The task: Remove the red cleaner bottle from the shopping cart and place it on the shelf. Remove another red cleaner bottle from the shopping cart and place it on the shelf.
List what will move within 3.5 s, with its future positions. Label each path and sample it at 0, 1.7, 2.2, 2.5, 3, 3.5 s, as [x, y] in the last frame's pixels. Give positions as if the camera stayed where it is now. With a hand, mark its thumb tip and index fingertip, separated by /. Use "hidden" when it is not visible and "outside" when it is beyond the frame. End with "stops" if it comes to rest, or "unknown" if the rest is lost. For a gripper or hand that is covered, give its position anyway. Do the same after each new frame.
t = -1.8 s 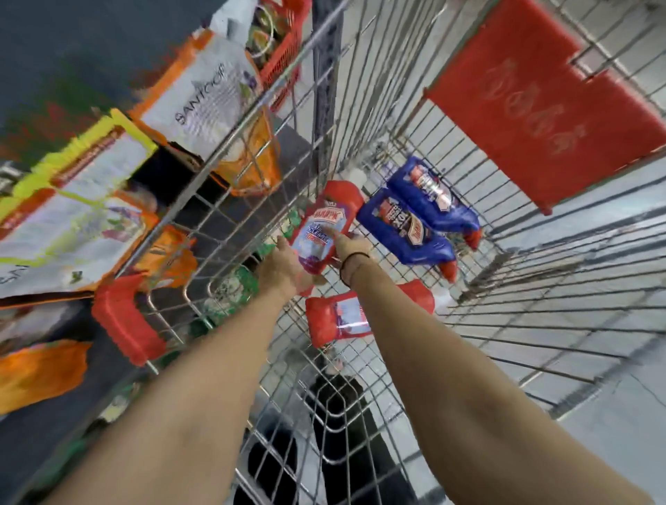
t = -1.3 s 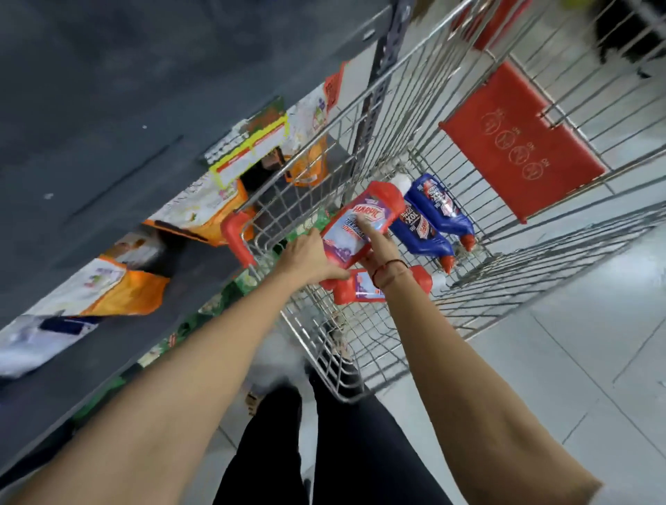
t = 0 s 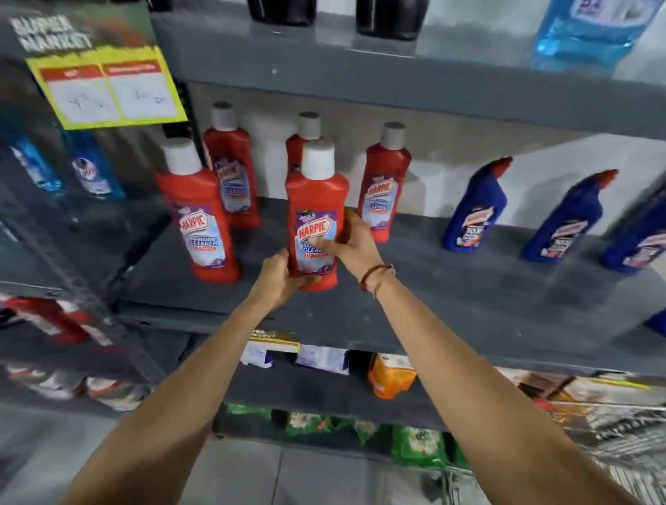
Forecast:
red Harpic cleaner bottle: [315, 224] hidden hidden hidden [286, 245] [286, 245]
red Harpic cleaner bottle: hidden outside outside outside [658, 315] [417, 240]
left hand: [326, 274]/[306, 256] outside/[588, 504] outside outside/[602, 485] [592, 364]/[570, 325] [408, 299]/[398, 268]
right hand: [312, 244]/[325, 218] outside unknown

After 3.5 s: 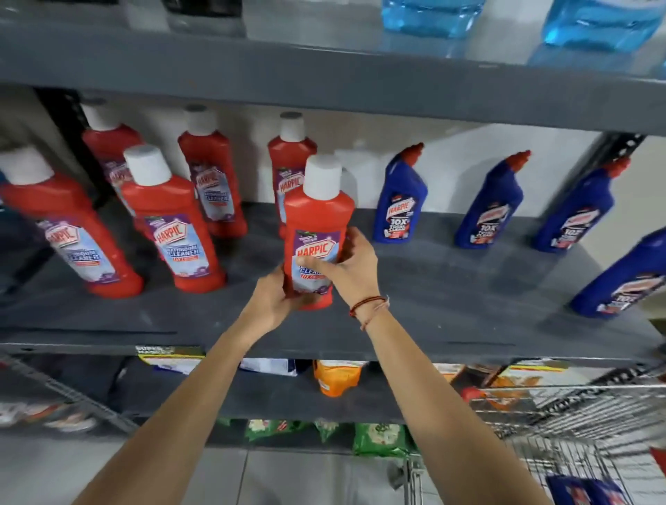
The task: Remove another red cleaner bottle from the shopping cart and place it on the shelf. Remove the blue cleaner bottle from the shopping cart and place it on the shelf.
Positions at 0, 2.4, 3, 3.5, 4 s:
red Harpic cleaner bottle: [315, 239] hidden hidden [279, 250] [279, 250]
blue Harpic cleaner bottle: [567, 491] outside [579, 397] [436, 257] [382, 246]
left hand: [314, 301]/[306, 269] outside/[537, 482] [557, 437]/[545, 405] [432, 303]/[413, 287] [386, 284]/[366, 268]

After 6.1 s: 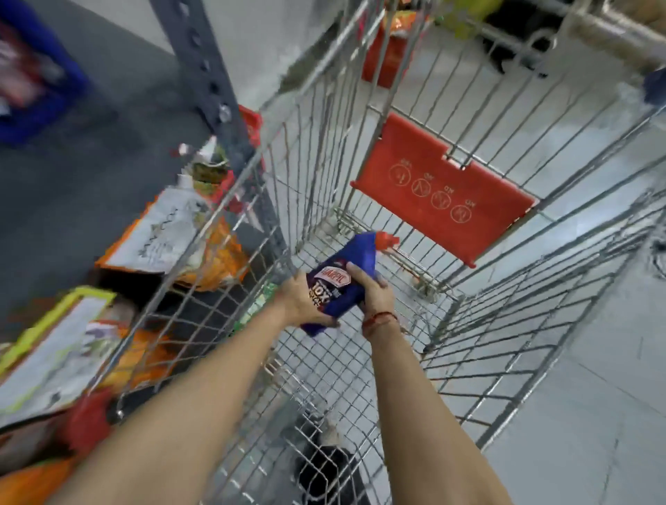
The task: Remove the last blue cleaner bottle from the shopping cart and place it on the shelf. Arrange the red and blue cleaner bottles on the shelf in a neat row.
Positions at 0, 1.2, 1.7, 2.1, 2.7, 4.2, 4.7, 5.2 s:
blue Harpic cleaner bottle: [341, 279] hidden outside outside outside stops
left hand: [343, 323]/[310, 279] outside outside outside outside outside outside unknown

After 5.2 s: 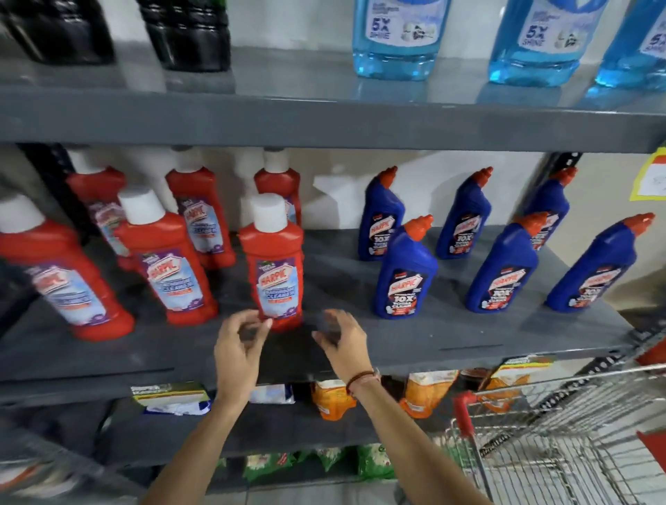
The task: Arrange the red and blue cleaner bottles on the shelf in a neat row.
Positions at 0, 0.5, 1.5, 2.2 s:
red Harpic cleaner bottle: [276, 271] [284, 268] [292, 265] [292, 265]
left hand: [269, 323]/[263, 312] [270, 321]/[266, 302] [185, 325]/[170, 298] [179, 332]/[171, 310]
right hand: [315, 333]/[324, 313] [277, 325]/[292, 299] [194, 320]/[211, 289] [197, 326]/[214, 303]

